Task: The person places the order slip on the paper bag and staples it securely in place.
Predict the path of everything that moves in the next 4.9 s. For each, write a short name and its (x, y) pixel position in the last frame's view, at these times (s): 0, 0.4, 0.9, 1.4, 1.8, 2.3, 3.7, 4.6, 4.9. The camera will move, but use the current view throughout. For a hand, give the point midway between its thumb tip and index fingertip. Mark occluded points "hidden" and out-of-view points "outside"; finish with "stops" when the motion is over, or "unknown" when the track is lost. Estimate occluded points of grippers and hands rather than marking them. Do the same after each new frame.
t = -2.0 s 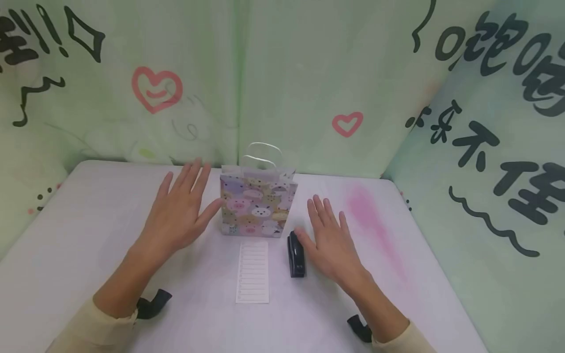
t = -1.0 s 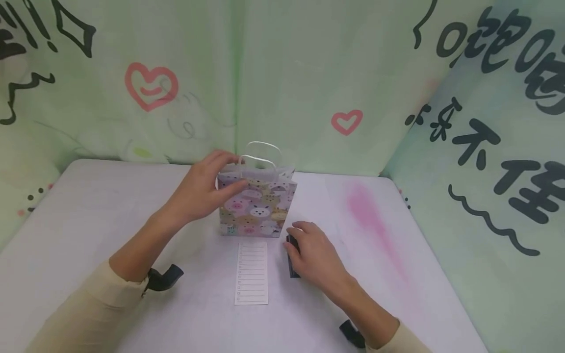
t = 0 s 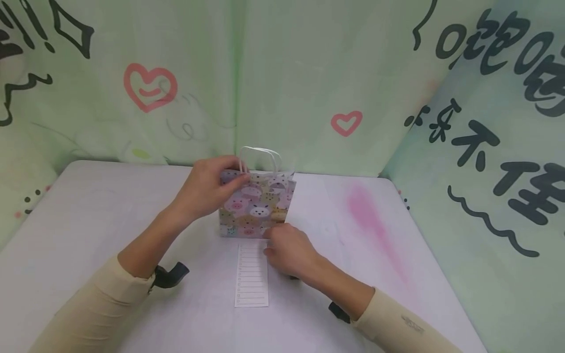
white lined order slip: (252, 275) (252, 275) (252, 275) (252, 275) (252, 275) (253, 277) (253, 218) (254, 208) (254, 206)
right hand: (273, 245) (271, 247) (269, 249) (267, 247) (263, 242) (263, 243) (275, 200) (276, 187) (276, 184)

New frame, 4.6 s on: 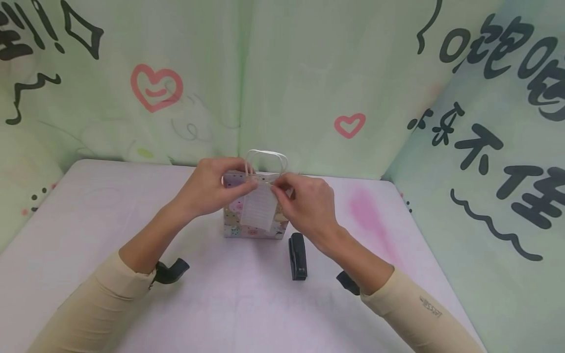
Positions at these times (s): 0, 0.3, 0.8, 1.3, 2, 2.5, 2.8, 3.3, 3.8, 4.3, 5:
black stapler: (298, 257) (298, 257) (298, 257) (298, 257) (298, 257) (298, 257) (298, 257) (297, 259) (296, 257) (298, 250) (304, 224)
right hand: (281, 187) (281, 184) (281, 181) (281, 180) (284, 180) (292, 189) (297, 214) (305, 243) (303, 242) (307, 232) (319, 211)

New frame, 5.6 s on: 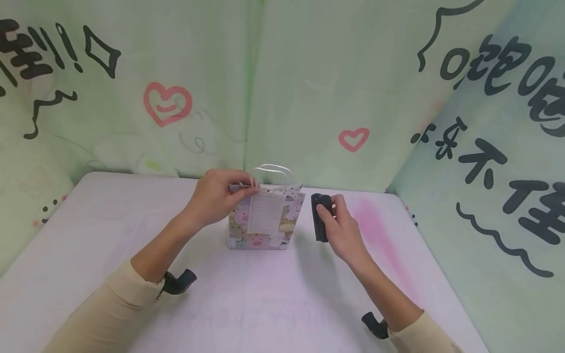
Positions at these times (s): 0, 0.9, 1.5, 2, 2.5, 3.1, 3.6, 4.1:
black stapler: (320, 217) (322, 196) (321, 179) (317, 170) (301, 168) (287, 166) (282, 165) (278, 164)
right hand: (328, 204) (327, 183) (321, 177) (318, 167) (308, 168) (293, 169) (289, 168) (284, 167)

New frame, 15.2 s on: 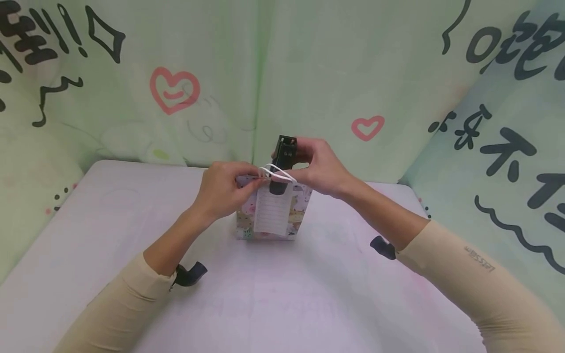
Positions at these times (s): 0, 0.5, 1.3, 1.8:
black stapler: (282, 165) (291, 149) (326, 152) (338, 193)
right hand: (283, 167) (292, 150) (333, 143) (350, 187)

